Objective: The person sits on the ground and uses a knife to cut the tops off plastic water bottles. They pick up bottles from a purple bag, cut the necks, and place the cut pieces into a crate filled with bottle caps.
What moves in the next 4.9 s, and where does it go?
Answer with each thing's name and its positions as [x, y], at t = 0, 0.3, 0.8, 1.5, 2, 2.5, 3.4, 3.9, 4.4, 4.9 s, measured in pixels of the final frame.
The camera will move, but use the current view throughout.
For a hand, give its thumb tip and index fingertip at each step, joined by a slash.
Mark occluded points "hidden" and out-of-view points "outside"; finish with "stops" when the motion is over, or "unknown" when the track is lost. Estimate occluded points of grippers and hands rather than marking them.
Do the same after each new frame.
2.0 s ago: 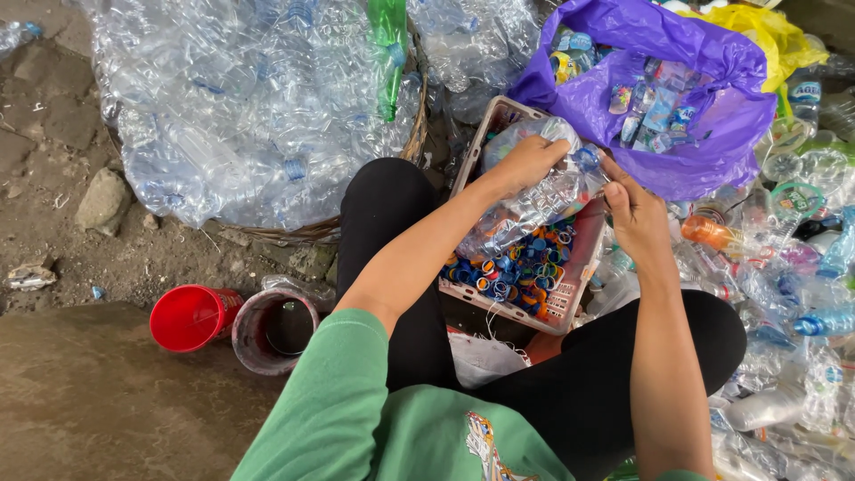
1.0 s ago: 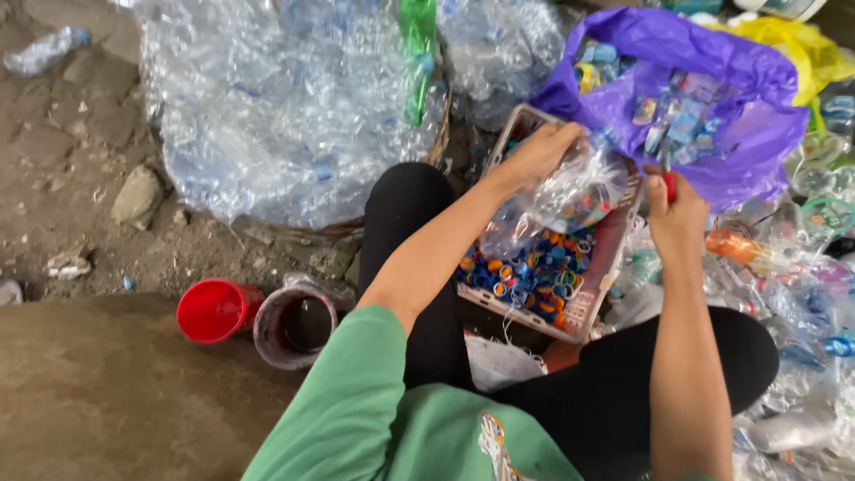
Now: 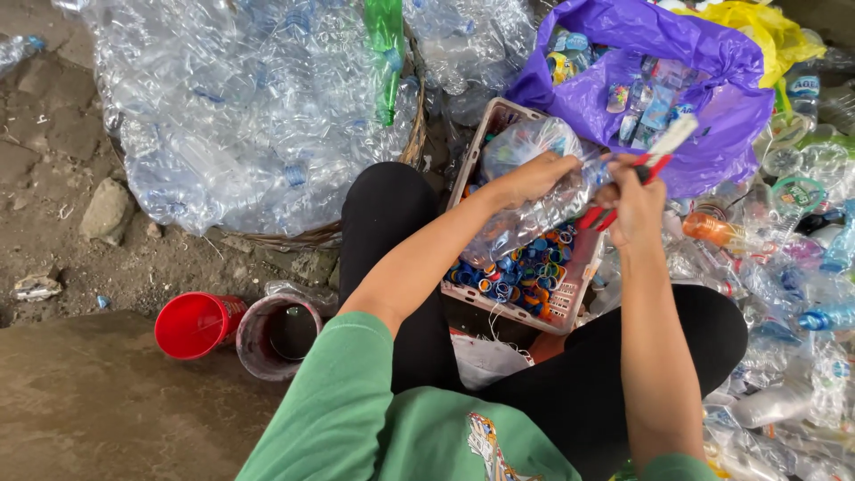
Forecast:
red-handled utility knife: [641, 171] [624, 190] [581, 198] [643, 110] [807, 434] [742, 380] [759, 352] [772, 204] [577, 133] [594, 169]
clear plastic bottle with blue neck ring: [537, 207] [539, 197] [535, 167] hidden hidden hidden hidden hidden hidden hidden
clear plastic bottle with blue neck ring: hidden hidden hidden hidden hidden hidden [767, 313] [733, 148] [489, 98] [522, 170]
left hand: [583, 163]/[576, 182] [565, 128]/[561, 165] [505, 105]/[489, 136] [544, 141]/[526, 141] [518, 188]/[496, 176] [508, 209]/[486, 199] [538, 208]/[520, 200] [605, 154]/[604, 153] [476, 68]/[462, 40] [541, 110]/[540, 143]
right hand: [616, 164]/[617, 157] [604, 215]/[635, 223] [548, 196]/[561, 199] [611, 115]/[622, 114] [801, 414]/[798, 419] [735, 359]/[743, 359] [745, 332]/[750, 332] [734, 207]/[738, 198] [549, 139]/[555, 122] [585, 173]/[588, 159]

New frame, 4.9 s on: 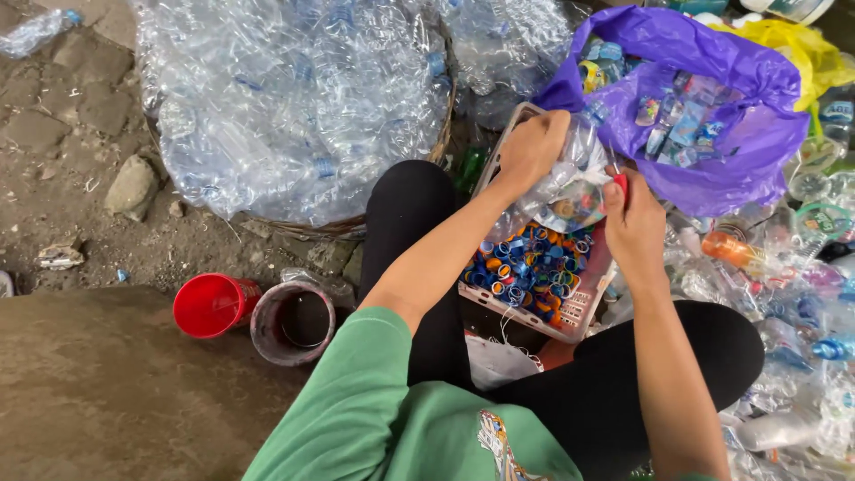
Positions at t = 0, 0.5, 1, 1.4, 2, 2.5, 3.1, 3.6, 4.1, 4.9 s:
red-handled utility knife: [620, 182] [618, 184] [624, 184] [633, 189] [639, 191] [655, 184] [646, 173] [632, 187] [643, 183] [658, 197]
clear plastic bottle with blue neck ring: [545, 176] [554, 182] [549, 183] [557, 199] [553, 208] [557, 210] [553, 200] [553, 201] [550, 206] [558, 214]
left hand: [570, 117]/[565, 151] [595, 121]/[572, 154] [592, 123]/[570, 164] [600, 136]/[598, 169] [604, 157]/[596, 186] [608, 155]/[599, 187] [587, 142]/[580, 172] [598, 143]/[587, 178] [592, 169]/[579, 202] [590, 178]/[575, 195]
right hand: [611, 185]/[614, 171] [603, 184]/[621, 165] [612, 184]/[605, 190] [614, 190]/[633, 177] [615, 200]/[633, 176] [632, 177]/[628, 174] [647, 176]/[621, 171] [616, 188]/[625, 168] [625, 193]/[635, 164] [608, 209]/[617, 185]

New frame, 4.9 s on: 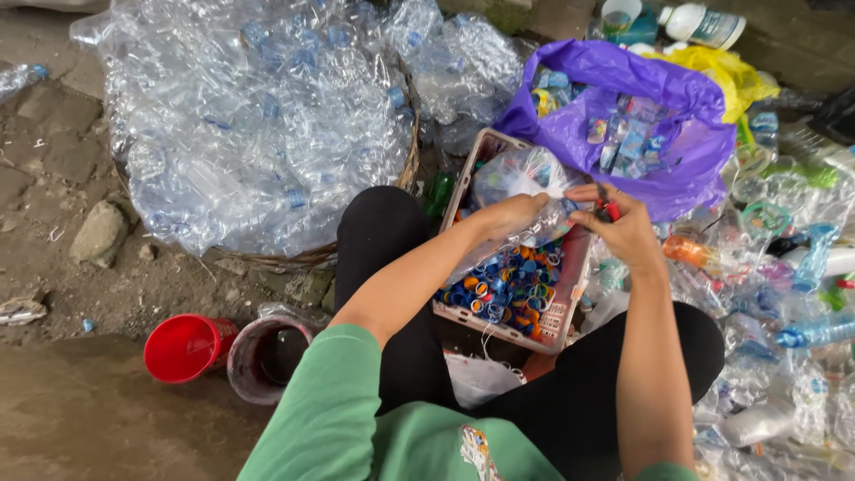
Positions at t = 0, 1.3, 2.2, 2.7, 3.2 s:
red-handled utility knife: [609, 207] [557, 143] [742, 476] [681, 480] [674, 425]
clear plastic bottle with blue neck ring: [524, 230] [525, 117] hidden hidden hidden
crumpled clear plastic bottle: hidden hidden hidden [440, 150] [427, 197]
left hand: [550, 195]/[539, 212] [512, 188]/[500, 188] [519, 218]/[485, 220] [486, 223]/[460, 215] [442, 203]/[433, 201]
right hand: [566, 221]/[572, 199] [532, 133]/[550, 148] [746, 452]/[739, 455] [686, 459]/[685, 466] [668, 411]/[669, 412]

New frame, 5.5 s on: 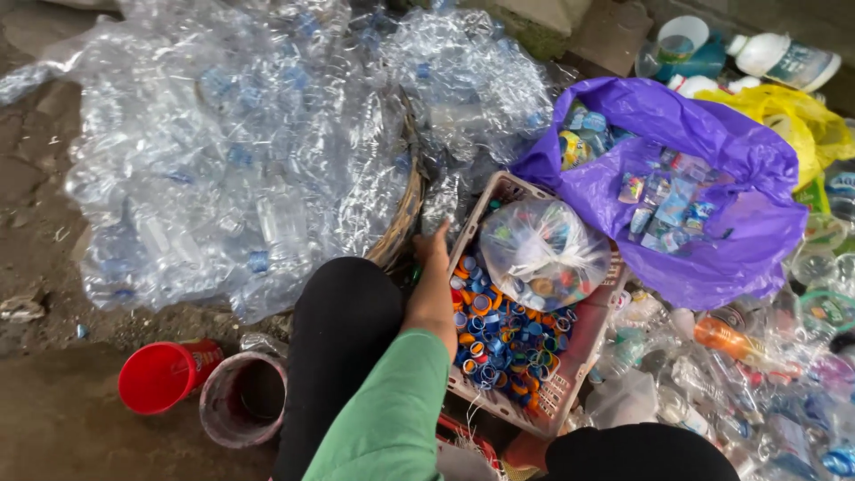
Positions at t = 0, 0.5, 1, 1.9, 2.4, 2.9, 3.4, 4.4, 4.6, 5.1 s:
red-handled utility knife: hidden hidden outside [707, 422] [712, 313] [743, 353] [604, 308] [616, 278] [602, 285] [573, 318]
crumpled clear plastic bottle: [448, 200] [441, 58] hidden hidden hidden hidden hidden hidden hidden hidden
plastic bottle with orange label: [737, 342] [737, 342] [737, 342] [737, 342] [733, 334] [781, 346] [602, 267] [575, 273] [573, 260] [567, 234]
left hand: [448, 218]/[427, 234] [456, 73]/[455, 101] [475, 162]/[472, 170] [549, 253]/[538, 243] [526, 278]/[514, 255] [564, 267]/[553, 252] [610, 187]/[609, 183] [603, 181]/[610, 165] [595, 172]/[601, 148] [580, 147]/[594, 121]

